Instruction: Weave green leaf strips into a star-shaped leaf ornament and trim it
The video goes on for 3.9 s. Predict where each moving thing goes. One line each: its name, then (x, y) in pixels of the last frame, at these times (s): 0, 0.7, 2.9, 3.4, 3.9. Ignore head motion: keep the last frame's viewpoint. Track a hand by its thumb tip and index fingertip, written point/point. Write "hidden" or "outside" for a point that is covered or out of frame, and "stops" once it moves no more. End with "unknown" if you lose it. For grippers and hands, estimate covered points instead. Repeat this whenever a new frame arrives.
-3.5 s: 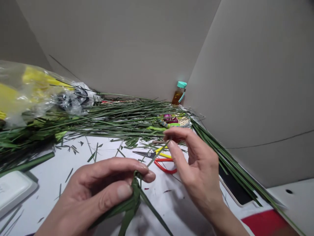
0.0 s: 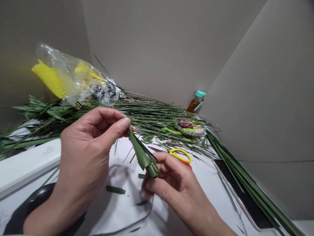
woven green leaf ornament: (142, 154) (135, 176) (146, 164) (143, 170) (146, 175)
left hand: (131, 117)/(128, 119) (127, 130)/(126, 132) (148, 150)/(143, 122) (149, 147)/(142, 112) (151, 151)/(146, 112)
right hand: (144, 179)/(147, 169) (129, 207)/(136, 219) unknown

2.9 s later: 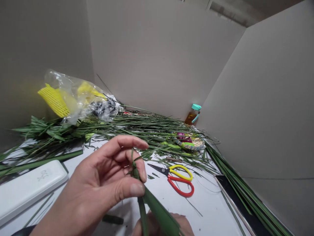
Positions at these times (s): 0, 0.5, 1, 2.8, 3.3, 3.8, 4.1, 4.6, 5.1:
woven green leaf ornament: (148, 197) (145, 202) (148, 206) (153, 213) (151, 212) (151, 210) (157, 216) (156, 220) (169, 214)
left hand: (150, 179)/(145, 150) (150, 176)/(143, 136) (153, 178)/(147, 134) (150, 180)/(143, 157) unknown

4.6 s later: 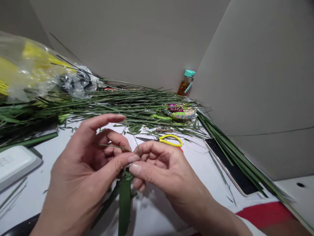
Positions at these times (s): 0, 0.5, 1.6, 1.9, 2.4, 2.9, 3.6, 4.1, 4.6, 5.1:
woven green leaf ornament: (125, 191) (141, 184) (135, 187) (130, 189) (90, 180) (79, 174) (76, 181) (68, 178) (80, 180) (66, 176)
left hand: (134, 150)/(122, 119) (146, 162)/(137, 147) (146, 158)/(146, 179) (142, 157)/(148, 187) (118, 132)/(123, 140) (110, 132)/(111, 132) (112, 134)/(110, 141) (114, 132)/(115, 138) (108, 132)/(114, 136) (105, 130)/(108, 137)
right hand: (120, 167)/(129, 163) (147, 142)/(153, 148) (145, 142)/(152, 148) (142, 146)/(149, 154) (133, 147)/(135, 150) (117, 173)/(121, 174) (114, 206)/(119, 200) (108, 193)/(112, 203) (113, 184)/(119, 182) (99, 187)/(112, 181)

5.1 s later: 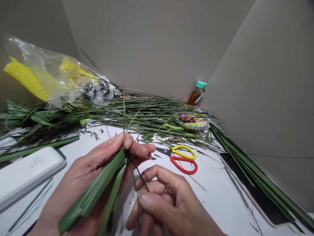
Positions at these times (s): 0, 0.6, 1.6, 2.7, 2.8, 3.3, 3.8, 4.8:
woven green leaf ornament: (102, 182) (108, 188) (150, 196) (153, 191) (152, 191) (148, 192) (154, 195) (152, 200)
left hand: (134, 139)/(136, 147) (129, 138)/(138, 146) (169, 165)/(171, 186) (163, 164)/(153, 169) (164, 166)/(153, 169) (159, 151)/(157, 163) (171, 175)/(162, 180) (170, 166)/(168, 186)
right hand: (130, 196)/(135, 190) (119, 232)/(141, 216) (163, 159)/(170, 167) (164, 168)/(167, 174) (160, 182)/(164, 176) (163, 160)/(170, 171) (164, 159)/(172, 162) (177, 140)/(183, 122)

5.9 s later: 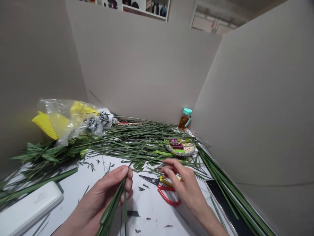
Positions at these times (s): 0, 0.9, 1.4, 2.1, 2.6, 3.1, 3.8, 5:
woven green leaf ornament: (115, 200) (117, 194) (121, 194) (122, 203) (118, 200) (124, 206) (119, 200) (155, 218)
scissors with red and yellow handles: (162, 185) (162, 178) (161, 192) (162, 196) (167, 194) (163, 197) (159, 191) (159, 191)
left hand: (130, 174)/(127, 174) (134, 170)/(127, 172) (139, 171)/(135, 183) (141, 179)/(138, 182) (134, 173)/(134, 174) (143, 176)/(143, 183) (133, 168)/(140, 164) (153, 194)/(150, 190)
right hand: (165, 167)/(162, 166) (162, 182)/(161, 168) (159, 215)/(148, 187) (157, 216)/(156, 192) (165, 205)/(159, 191) (160, 205)/(155, 195) (162, 194)/(157, 188) (155, 191)/(153, 194)

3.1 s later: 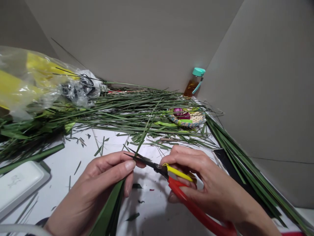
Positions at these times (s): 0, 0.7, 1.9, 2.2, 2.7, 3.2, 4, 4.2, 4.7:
woven green leaf ornament: (113, 202) (105, 193) (163, 213) (160, 219) (155, 219) (165, 218) (153, 222) (153, 225) (144, 209)
scissors with red and yellow handles: (169, 176) (163, 164) (167, 176) stops
left hand: (141, 158)/(141, 164) (124, 146)/(136, 139) (157, 181)/(152, 173) (157, 186)/(147, 181) (150, 175)/(147, 184) (159, 184)/(157, 186) (159, 187)/(154, 182) (165, 187)/(158, 181) (166, 193)/(164, 176)
right hand: (166, 185)/(159, 175) (167, 168)/(160, 161) (160, 175)/(158, 182) (155, 180)/(158, 191) (152, 181)/(158, 198) (166, 171)/(171, 180) (163, 209)/(163, 192) (160, 195)/(167, 191) (166, 172)/(174, 178)

